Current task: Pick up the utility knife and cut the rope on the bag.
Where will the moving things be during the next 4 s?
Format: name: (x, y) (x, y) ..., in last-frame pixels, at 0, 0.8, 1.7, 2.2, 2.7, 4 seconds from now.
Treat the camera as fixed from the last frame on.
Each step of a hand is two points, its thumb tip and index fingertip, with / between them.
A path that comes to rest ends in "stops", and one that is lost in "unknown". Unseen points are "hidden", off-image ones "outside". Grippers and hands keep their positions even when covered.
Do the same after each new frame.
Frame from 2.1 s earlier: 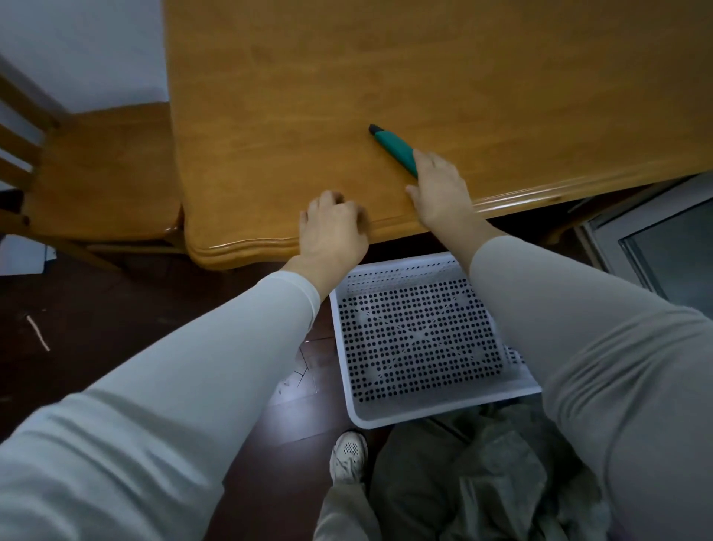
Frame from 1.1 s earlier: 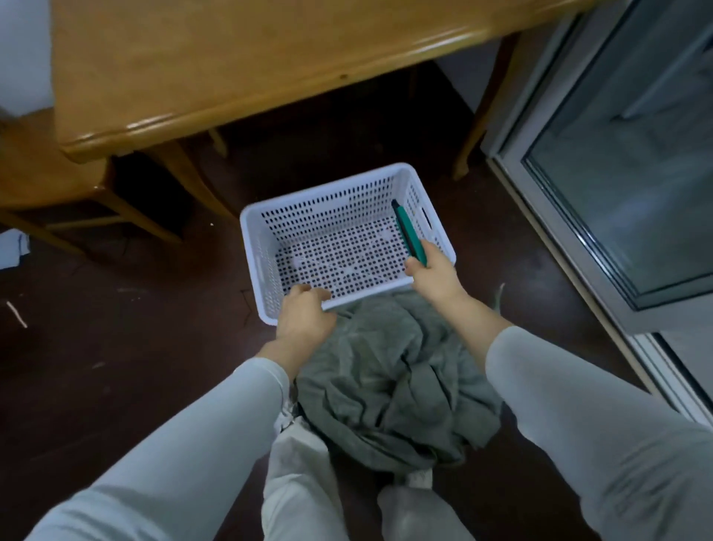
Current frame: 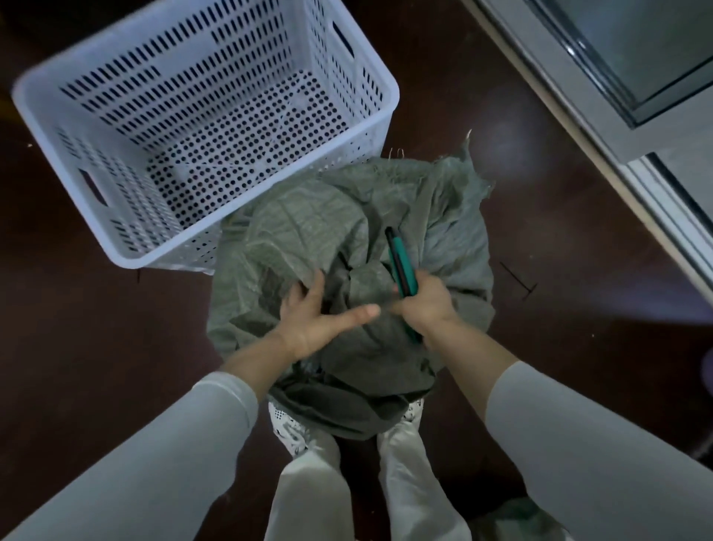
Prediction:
green and black utility knife: (405, 279) (398, 184) (318, 269) (412, 313) (407, 329) (418, 332)
green woven sack: (351, 284) (343, 277) (350, 302) (351, 305) (354, 308) (341, 307)
left hand: (383, 313)/(320, 262) (274, 342)/(294, 272) (326, 394)/(324, 358) (341, 395)/(320, 335) (369, 382)/(357, 394) (375, 342)/(347, 330)
right hand: (391, 296)/(399, 282) (370, 198)/(376, 187) (306, 293)/(306, 284) (385, 331)/(387, 324) (372, 345)/(398, 333) (418, 335)/(405, 322)

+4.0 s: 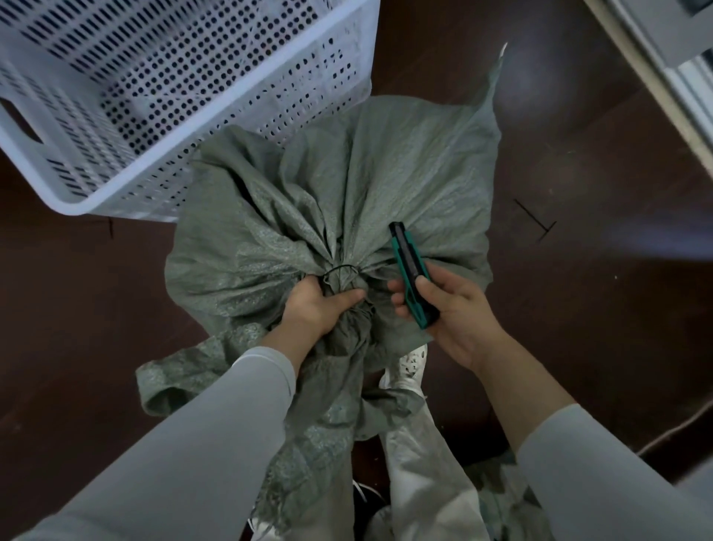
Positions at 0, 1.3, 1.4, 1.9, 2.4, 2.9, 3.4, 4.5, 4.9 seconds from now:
green and black utility knife: (413, 276) (412, 250) (417, 256) (411, 272) (396, 308) (408, 189) (404, 243) (401, 222) (377, 240)
thin black tie cord: (341, 267) (341, 267) (341, 267) (341, 267) (341, 267) (341, 267) (341, 267) (344, 248) (315, 254)
left hand: (364, 291)/(334, 278) (367, 290)/(338, 285) (369, 294)/(341, 287) (370, 291)/(352, 287) (376, 293)/(353, 284) (326, 307)/(339, 290) (323, 288)/(327, 270) (338, 276)/(327, 244) (335, 250)/(323, 289)
right hand: (413, 279)/(398, 264) (405, 255)/(395, 253) (398, 255)/(402, 261) (372, 290)/(391, 280) (355, 325)/(358, 305) (371, 210)/(395, 203) (356, 262)/(366, 252) (350, 233)/(363, 231) (330, 252)/(343, 256)

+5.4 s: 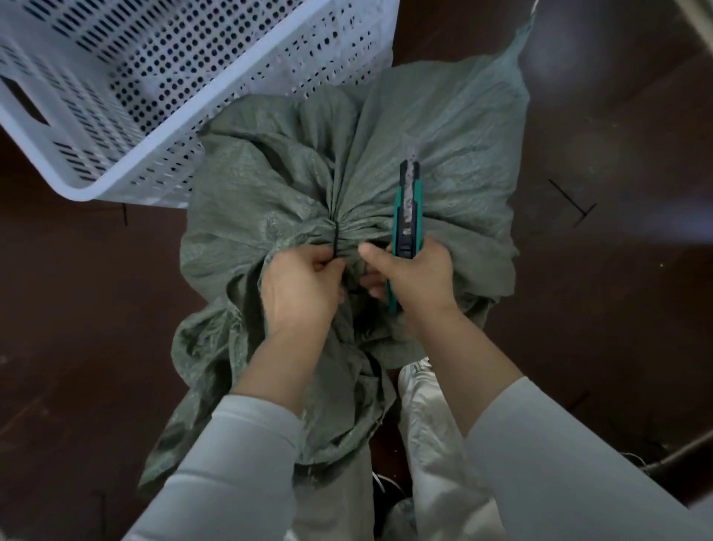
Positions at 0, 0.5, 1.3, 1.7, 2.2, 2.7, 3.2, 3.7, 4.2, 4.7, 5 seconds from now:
green and black utility knife: (405, 231) (379, 231) (397, 269) (400, 281) (399, 264) (388, 264) (391, 279) (424, 277) (365, 241) (695, 237) outside
thin black tie cord: (335, 243) (339, 255) (334, 248) (332, 242) (334, 242) (333, 245) (339, 249) (327, 270) (325, 254) (526, 168) outside
left hand: (338, 256)/(331, 250) (339, 270)/(341, 269) (336, 264)/(338, 260) (330, 260)/(332, 254) (335, 258)/(332, 256) (334, 255)/(332, 256) (333, 260)/(334, 261) (313, 257)/(317, 262) (293, 228)/(302, 230) (433, 165)/(427, 179) (708, 213)/(689, 223)
right hand: (360, 244)/(380, 250) (345, 238)/(364, 242) (406, 258)/(386, 261) (397, 290)/(392, 292) (398, 269)/(401, 279) (388, 265)/(409, 270) (392, 281)/(412, 278) (418, 281)/(434, 305) (336, 274)/(355, 254) (567, 237)/(603, 228) outside

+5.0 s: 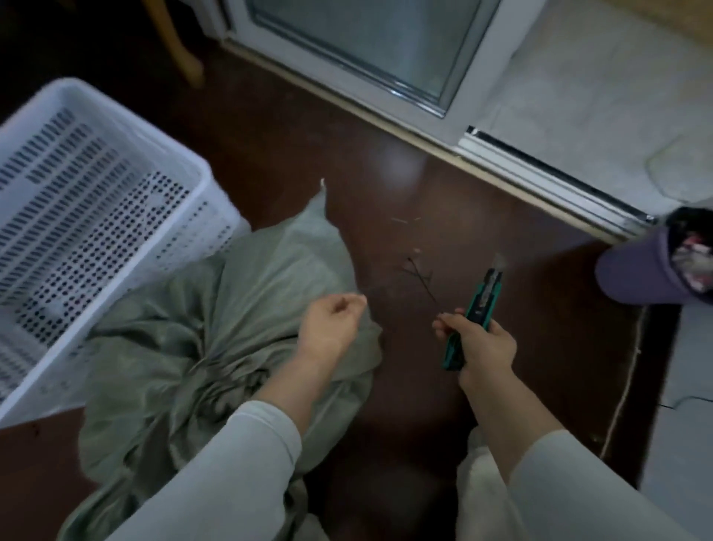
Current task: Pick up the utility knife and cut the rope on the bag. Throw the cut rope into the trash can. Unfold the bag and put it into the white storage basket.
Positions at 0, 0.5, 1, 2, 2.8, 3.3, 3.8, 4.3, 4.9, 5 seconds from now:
green and black utility knife: (474, 319) outside outside (507, 307) (491, 287) (483, 295) stops
thin black tie cord: (426, 287) outside outside hidden hidden hidden hidden hidden hidden hidden
green woven sack: (228, 363) (228, 363) (228, 363) (228, 363) (228, 363) (228, 363) (228, 363) (238, 386) (239, 357) (242, 354)
left hand: (360, 300)/(365, 304) (692, 262)/(679, 268) outside (498, 297)/(492, 300) (454, 287)/(449, 291) (391, 304)/(381, 299) (260, 453)/(168, 508) (195, 536)/outside (211, 389)/(110, 387) (208, 380)/(174, 375)
right hand: (443, 317)/(455, 316) outside outside (512, 300)/(511, 301) (482, 289)/(491, 284) (423, 274)/(421, 268) (286, 358)/(263, 346) (224, 433)/(151, 451) (169, 387)/(191, 384) (174, 389)/(184, 380)

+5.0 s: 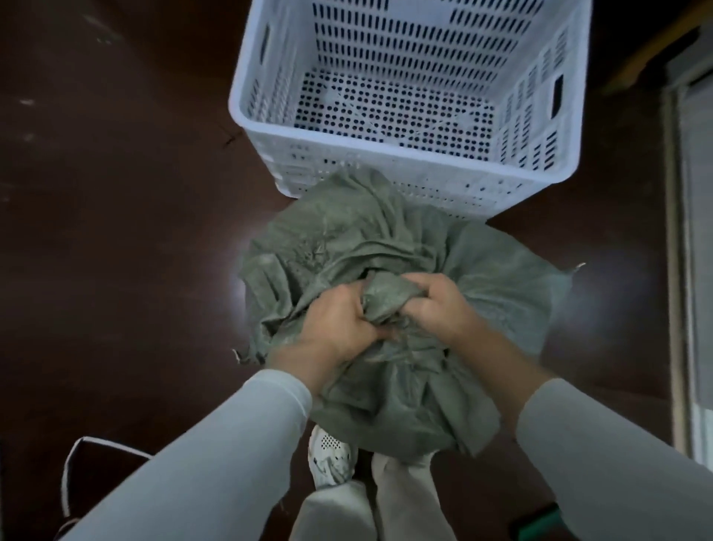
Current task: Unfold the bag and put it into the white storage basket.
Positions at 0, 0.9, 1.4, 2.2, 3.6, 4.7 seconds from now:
green woven sack: (396, 310) (399, 319) (373, 330) (403, 325) outside (581, 53)
left hand: (401, 329)/(380, 283) (450, 327)/(422, 232) (399, 314)/(394, 274) (433, 275)/(421, 232) unknown
right hand: (385, 305)/(382, 297) (432, 276)/(422, 275) (538, 294)/(574, 323) (625, 283)/(610, 300) unknown

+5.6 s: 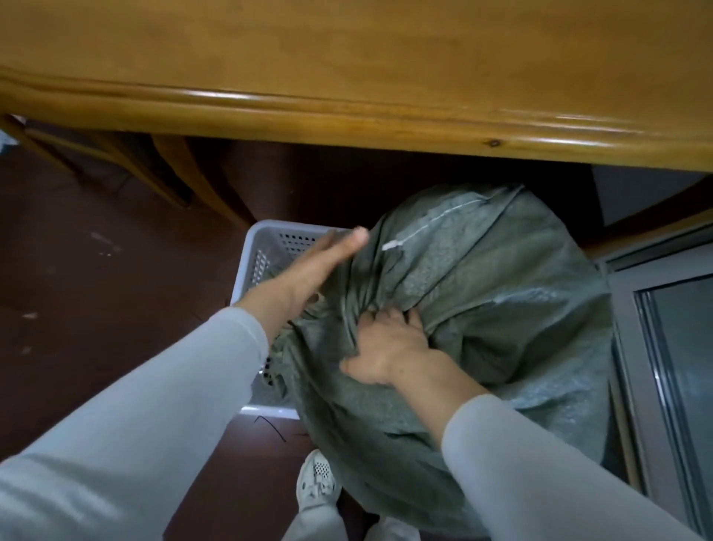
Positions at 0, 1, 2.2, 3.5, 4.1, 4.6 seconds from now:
green woven sack: (457, 351) (381, 388) (378, 380) (384, 392) (387, 371) (380, 355)
left hand: (373, 237)/(360, 239) (371, 253)/(279, 229) (273, 317)/(266, 322) (338, 378)/(272, 279) (334, 342)/(304, 316) (322, 321)/(267, 273)
right hand: (338, 362)/(366, 315) (381, 344)/(371, 328) (530, 303)/(528, 299) (448, 423)/(478, 317) (491, 312)/(478, 311) (530, 256)/(519, 240)

